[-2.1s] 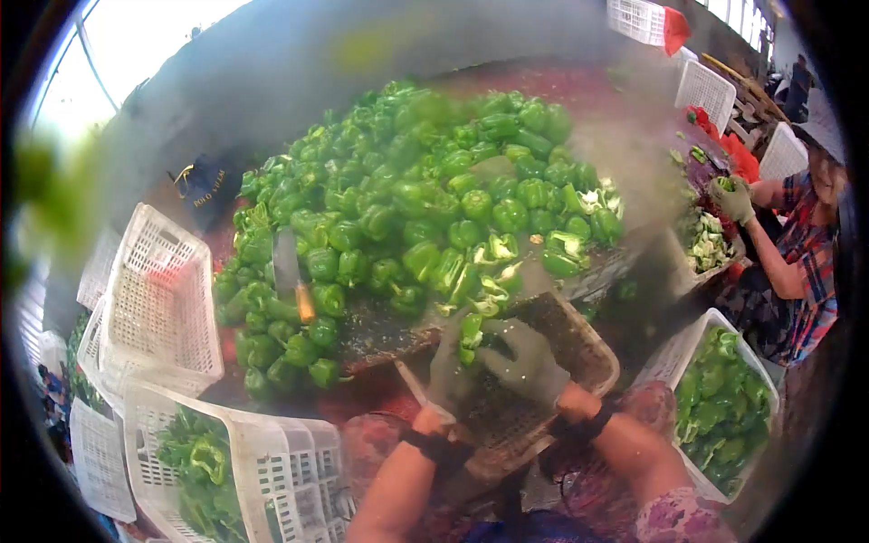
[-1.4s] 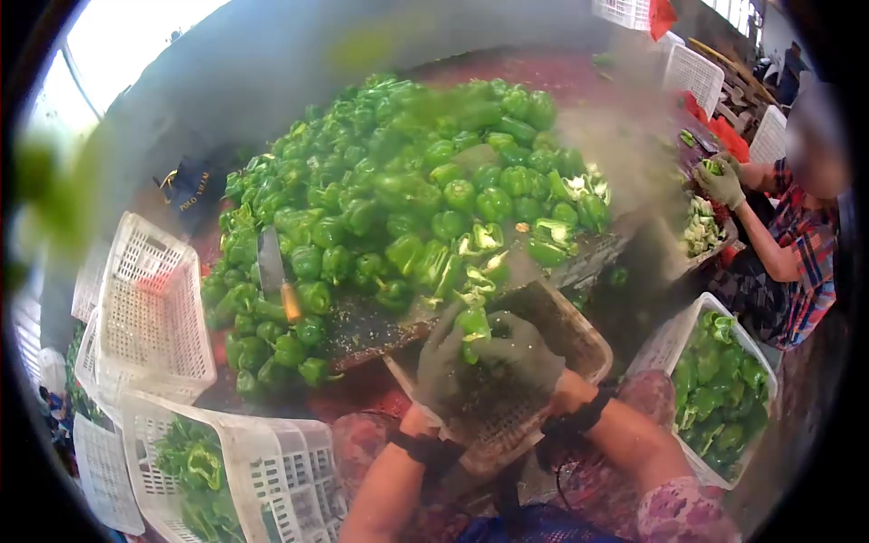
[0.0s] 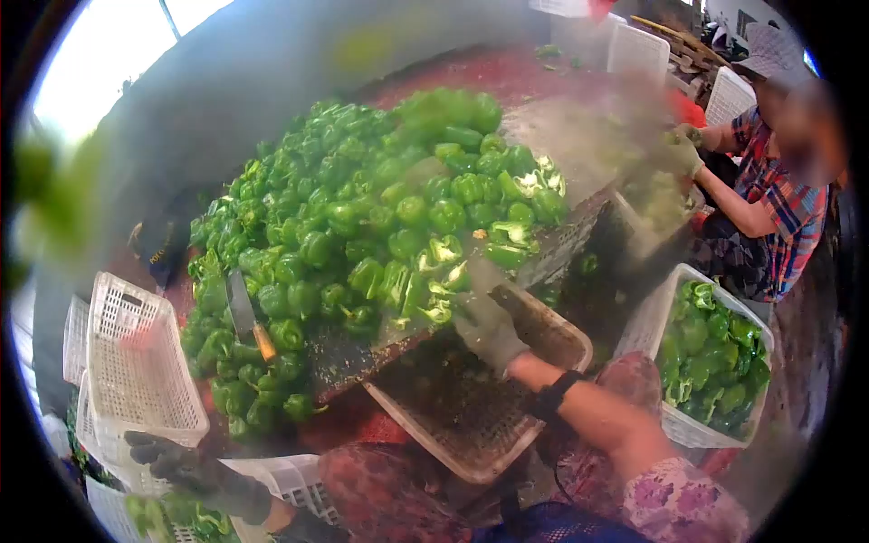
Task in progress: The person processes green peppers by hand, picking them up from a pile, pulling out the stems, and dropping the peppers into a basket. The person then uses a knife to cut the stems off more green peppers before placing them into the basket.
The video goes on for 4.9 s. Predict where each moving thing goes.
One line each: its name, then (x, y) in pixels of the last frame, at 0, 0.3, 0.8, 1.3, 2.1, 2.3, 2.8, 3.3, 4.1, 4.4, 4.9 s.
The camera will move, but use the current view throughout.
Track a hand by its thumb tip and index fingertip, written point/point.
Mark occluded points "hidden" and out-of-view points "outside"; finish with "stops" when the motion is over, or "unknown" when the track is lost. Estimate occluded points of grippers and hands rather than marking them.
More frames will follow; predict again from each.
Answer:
green pepper half: (436, 312) (433, 314) (413, 344) (439, 345) (177, 430) hidden hidden hidden hidden hidden hidden
green pepper half: (458, 277) (458, 277) (458, 277) (458, 277) (458, 277) (458, 277) (452, 275) (415, 347) (428, 378) (426, 381) (432, 360)
left hand: (170, 476)/(139, 429) (309, 374)/(342, 350) (422, 368)/(410, 325) (456, 383)/(441, 328) (209, 459)/(178, 428) (208, 481)/(177, 410) (428, 365)/(425, 347) (425, 349)/(414, 328) (422, 359)/(430, 348) (416, 363)/(428, 346) (447, 370)/(427, 333)
right hand: (458, 318)/(459, 296) (445, 323)/(439, 307) (436, 382)/(422, 349) (451, 366)/(449, 354) (460, 322)/(457, 296) (453, 298)/(449, 281) (459, 292)/(454, 281) (436, 366)/(436, 349) (434, 383)/(429, 360) (434, 368)/(425, 359) (440, 335)/(435, 332)

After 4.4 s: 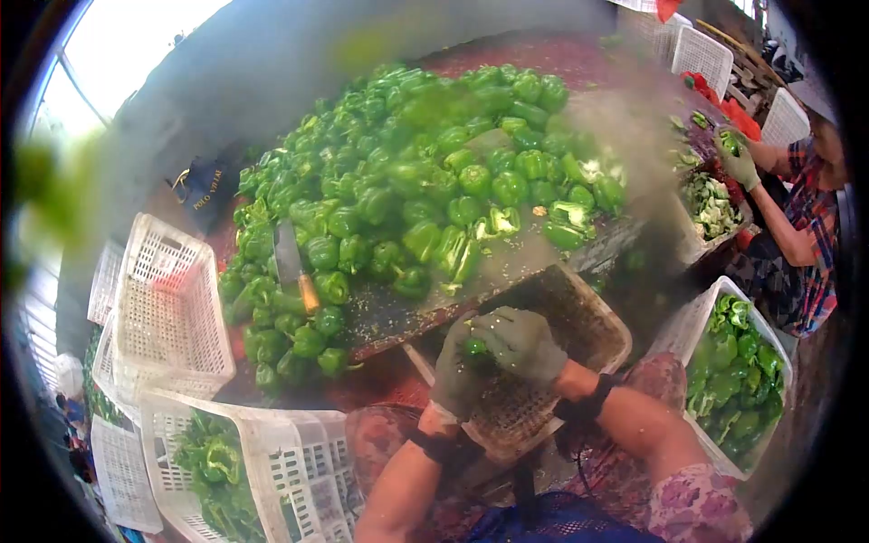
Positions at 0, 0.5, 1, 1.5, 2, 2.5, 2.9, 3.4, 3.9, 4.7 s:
green pepper half: (475, 349) (487, 327) (478, 332) (479, 333) (480, 340) (221, 389) hidden hidden hidden hidden
green pepper half: (466, 262) (466, 262) (466, 262) (466, 262) (466, 262) (466, 262) (453, 289) (440, 335) hidden hidden
left hand: (467, 329)/(480, 315) (498, 340)/(482, 300) (484, 346)/(482, 301) (483, 356)/(476, 301) (471, 358)/(470, 306) (265, 402)/(244, 359) (326, 365)/(321, 326) (440, 328)/(437, 302) (435, 342)/(471, 337) (450, 330)/(465, 325)
right hand: (486, 337)/(478, 326) (497, 303)/(491, 300) (500, 327)/(507, 311) (495, 326)/(490, 316) (489, 341)/(475, 319) (483, 313)/(477, 289) (475, 278)/(470, 270) (462, 338)/(454, 327) (472, 378)/(457, 351) (489, 351)/(487, 347)

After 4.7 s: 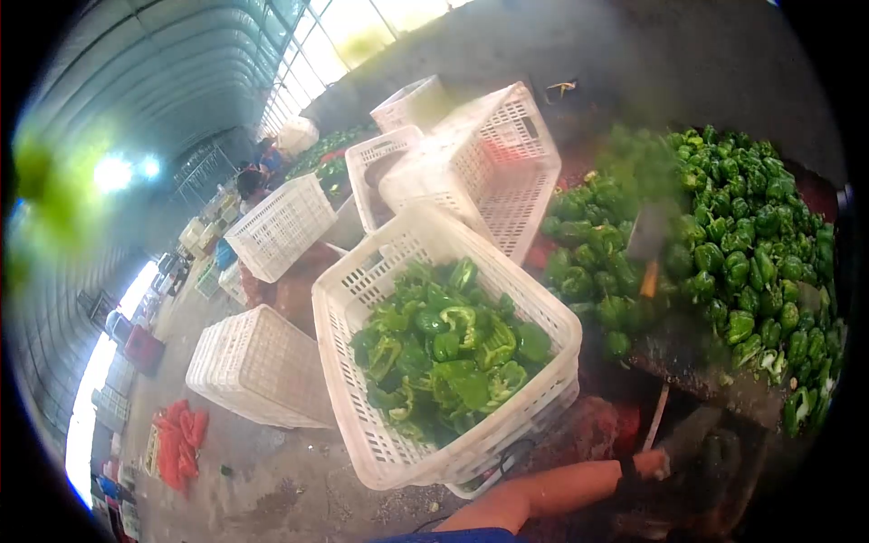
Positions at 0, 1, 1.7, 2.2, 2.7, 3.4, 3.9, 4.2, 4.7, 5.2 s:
green pepper half: hidden hidden hidden hidden hidden (708, 434) (713, 436) (572, 334) hidden hidden
green pepper half: (766, 361) (766, 361) (766, 361) (766, 361) (766, 361) (766, 361) (766, 361) (766, 361) (766, 368) (721, 418)
left hand: (714, 410)/(720, 416) (725, 436)/(725, 417) (716, 462)/(737, 430) (715, 430)/(713, 411) (721, 435)/(726, 424) (709, 406)/(731, 409) (721, 412)/(729, 406) (578, 315)/(613, 263) (718, 387)/(731, 401) (725, 411)/(737, 410)
right hand: (709, 448)/(708, 444) (711, 448)/(719, 437) (707, 450)/(718, 437) (705, 453)/(719, 437) (703, 455)/(720, 437) (723, 451)/(736, 438) (716, 452)/(721, 445) (740, 427)/(747, 416) (768, 383)/(773, 372) (721, 440)/(743, 417)

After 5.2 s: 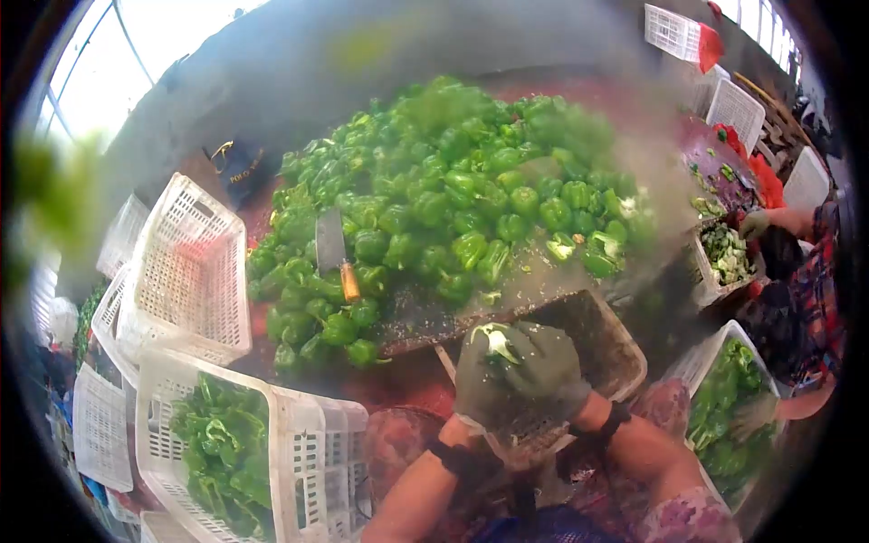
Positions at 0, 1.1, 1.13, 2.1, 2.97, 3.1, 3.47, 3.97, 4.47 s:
green pepper half: (496, 342) (494, 337) (492, 333) hidden hidden hidden (503, 361) (211, 402) hidden
green pepper half: (600, 265) (600, 265) (600, 265) (600, 265) (600, 265) (600, 265) (600, 265) (594, 262) (534, 317)
left hand: (489, 338)/(504, 325) (491, 339)/(496, 317) (494, 343)/(496, 323) (504, 354)/(502, 337) (508, 363)/(515, 352) (504, 355)/(512, 353) (489, 337)/(514, 342) (254, 379)/(242, 333) (512, 329)/(518, 313)
right hand: (509, 361)/(512, 330) (507, 356)/(502, 328) (506, 359)/(502, 330) (504, 386)/(494, 366) (506, 393)/(500, 378) (509, 389)/(503, 374) (536, 349)/(536, 329) (587, 272)/(598, 257) (534, 333)/(538, 305)

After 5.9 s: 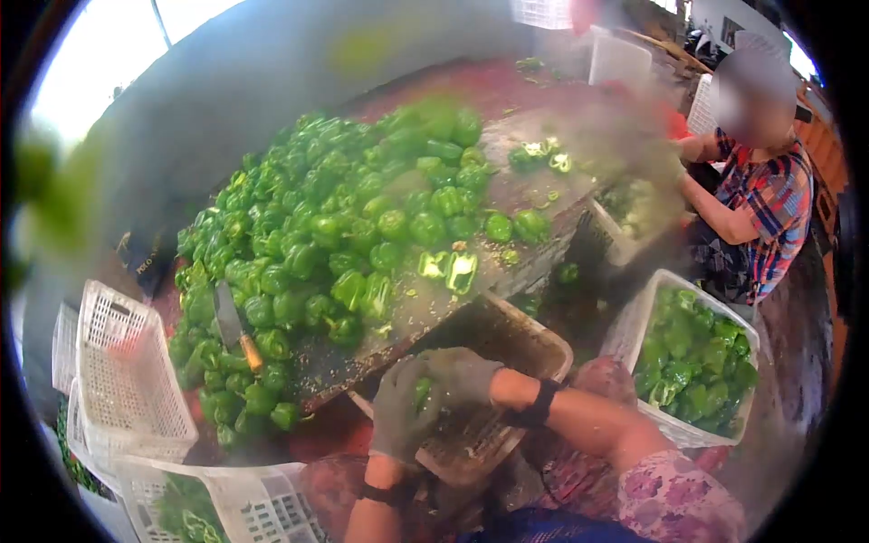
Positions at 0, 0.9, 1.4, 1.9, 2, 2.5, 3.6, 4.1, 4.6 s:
green pepper half: (460, 271) (440, 308) (423, 352) (399, 411) (402, 411) (413, 415) (407, 416) (397, 399) (373, 395)
left hand: (425, 383)/(411, 363) (332, 374)/(300, 354) (400, 385)/(388, 354) (352, 376)/(371, 364) (357, 376)/(378, 366) (377, 385)/(391, 371) (379, 387)/(397, 379) (363, 377)/(369, 370) (350, 378)/(372, 357)
right hand: (420, 384)/(420, 364) (425, 323)/(423, 309) (411, 392)/(387, 380) (415, 422)/(385, 390) (413, 429)/(382, 394) (408, 434)/(391, 399) (401, 429)/(401, 414) (399, 420)/(405, 404) (405, 397)/(413, 377)

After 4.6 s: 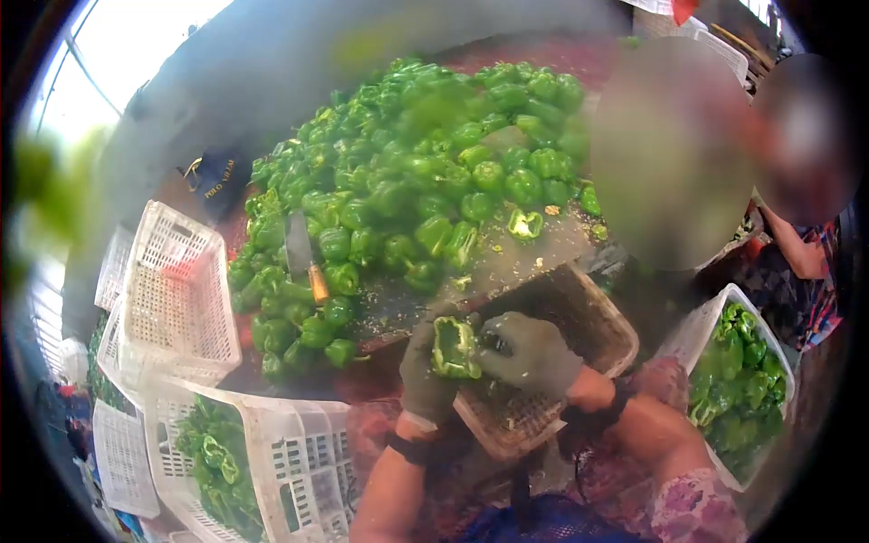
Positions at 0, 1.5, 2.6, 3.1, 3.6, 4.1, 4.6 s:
green pepper half: (524, 224) (462, 336) (453, 345) (452, 348) (466, 361) stops
left hand: (428, 325)/(454, 307) (441, 328)/(469, 322) (449, 336)/(466, 323) (448, 333)/(467, 324) (468, 338)/(472, 332) (458, 336)/(468, 333) (456, 341)/(460, 333)
right hand: (481, 354)/(492, 335) (467, 355)/(463, 319) (467, 373)/(461, 350) (469, 375)/(469, 360) (467, 368)/(468, 356) (469, 376)/(471, 361) (470, 377)/(475, 367)

